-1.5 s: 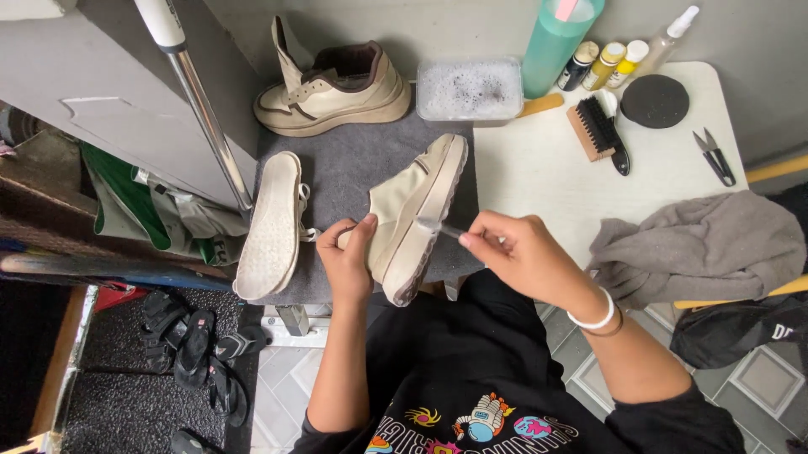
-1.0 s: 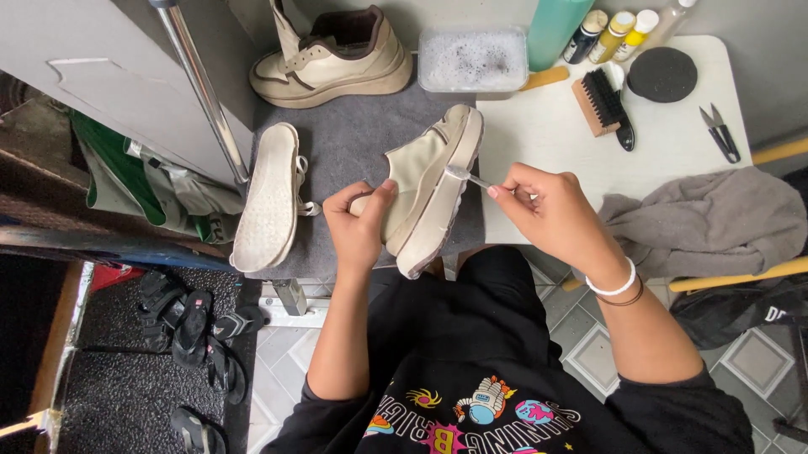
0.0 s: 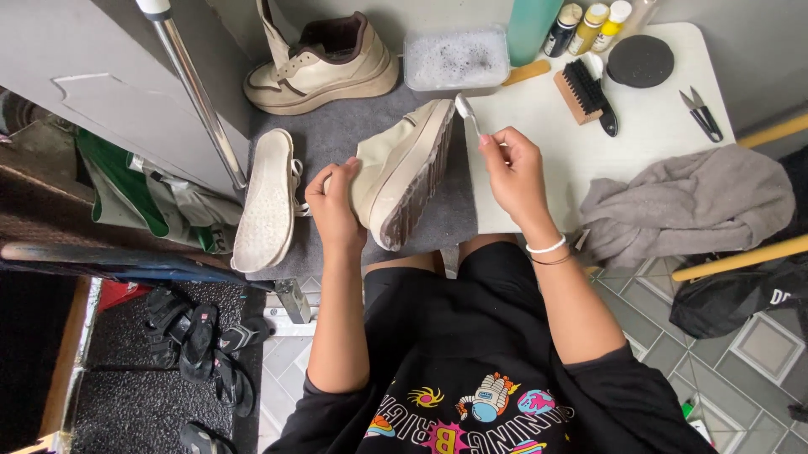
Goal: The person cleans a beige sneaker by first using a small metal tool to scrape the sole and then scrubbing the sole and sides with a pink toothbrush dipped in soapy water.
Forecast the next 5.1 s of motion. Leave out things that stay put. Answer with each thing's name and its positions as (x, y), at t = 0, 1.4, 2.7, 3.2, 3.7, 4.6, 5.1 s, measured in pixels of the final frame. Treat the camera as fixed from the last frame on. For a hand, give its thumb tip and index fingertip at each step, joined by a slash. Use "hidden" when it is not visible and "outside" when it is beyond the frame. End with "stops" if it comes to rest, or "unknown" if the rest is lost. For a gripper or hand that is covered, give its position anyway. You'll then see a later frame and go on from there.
beige sneaker: (401, 174) (396, 182) (385, 186) (388, 187) (385, 184) (381, 172) (379, 173)
small thin silvery brush tool: (477, 129) (493, 100) (484, 87) stops
left hand: (353, 164)/(349, 191) (346, 192)/(343, 208) (339, 197)/(350, 221) (364, 197)/(331, 227) (351, 181)/(336, 217) (350, 177)/(329, 214) (348, 178)/(327, 216)
right hand: (488, 138)/(483, 152) (504, 118)/(505, 123) outside unknown

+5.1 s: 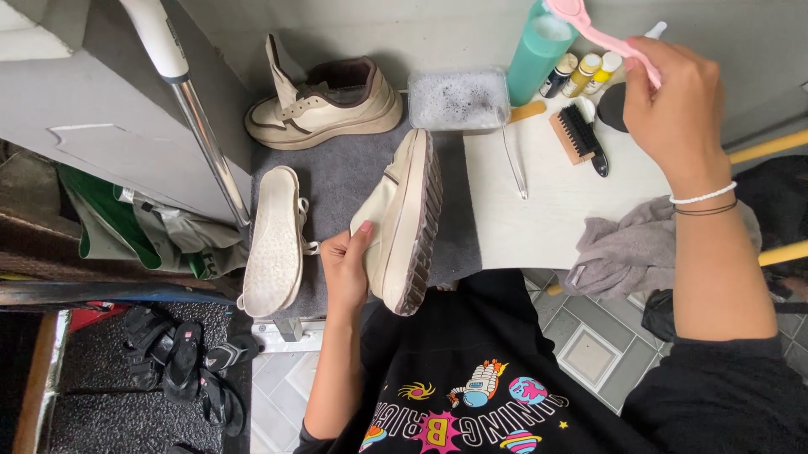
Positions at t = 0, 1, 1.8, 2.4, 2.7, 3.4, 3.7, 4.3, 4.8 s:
beige sneaker: (398, 221) (406, 218) (406, 211) (407, 212) (408, 213) (401, 207) (398, 205) stops
pink long-handled brush: (603, 38) (488, 100) (480, 129) (478, 135) (475, 138) (452, 186) (439, 199) (443, 172) (455, 187)
left hand: (367, 225)/(348, 263) (370, 217)/(366, 249) (361, 210)/(385, 207) (361, 212)/(386, 209) (364, 211)/(388, 209) (362, 212)/(382, 213) (360, 217)/(376, 220) stops
right hand: (637, 63)/(626, 46) (523, 112)/(508, 108) (503, 166)/(499, 149) (495, 175)/(495, 159) (497, 173)/(496, 157) (493, 198)/(476, 189) (484, 216)/(463, 206) (478, 190)/(464, 182) (491, 211)/(480, 201)

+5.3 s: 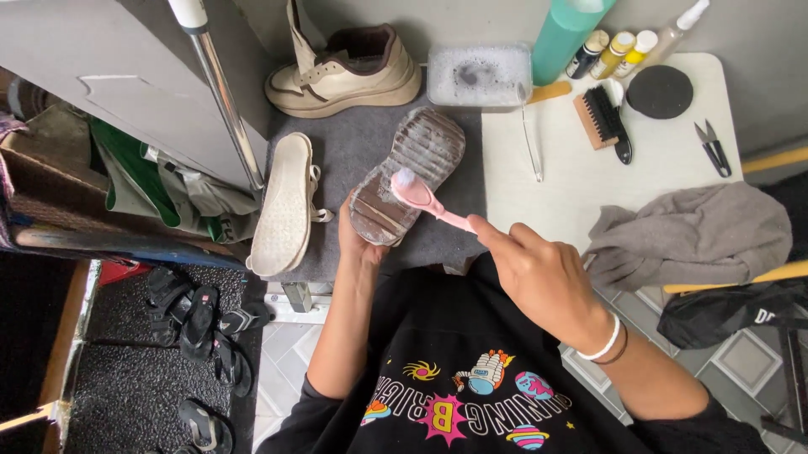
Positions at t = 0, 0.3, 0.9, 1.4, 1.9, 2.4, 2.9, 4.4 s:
beige sneaker: (407, 175) (413, 173) (417, 168) (408, 170) (408, 181) (403, 187) (398, 190) (410, 188)
pink long-handled brush: (442, 213) (415, 233) (412, 207) (431, 222) (473, 160) (438, 171) (464, 192) (470, 171)
left hand: (367, 177)/(384, 179) (374, 180)/(390, 179) (372, 184)/(384, 181) (363, 183)/(376, 182) (368, 186)/(383, 188) (361, 186)/(374, 190) (362, 197)/(373, 201) (386, 179)/(375, 205)
right hand: (499, 238)/(471, 221) (484, 248)/(448, 234) (485, 220)/(444, 213) (490, 241)/(464, 233) (511, 180)/(499, 172) (481, 201)/(468, 189) (502, 225)/(492, 208) (514, 208)/(499, 186)

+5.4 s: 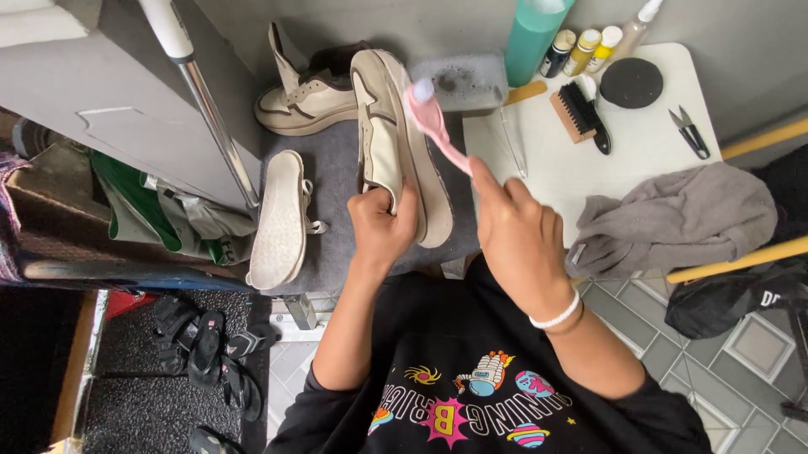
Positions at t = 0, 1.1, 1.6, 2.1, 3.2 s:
beige sneaker: (398, 149) (396, 143) (386, 141) (395, 128) (374, 112)
pink long-handled brush: (446, 145) (440, 118) (435, 131) (436, 102) (437, 143)
left hand: (398, 180)/(390, 229) (396, 183)/(383, 226) (392, 180)/(379, 225) (401, 167)/(385, 212) (395, 151)/(369, 193)
right hand: (485, 189)/(472, 166) (474, 158)/(468, 139) (472, 173)/(466, 153) (470, 138)/(464, 120) (486, 186)/(468, 156)

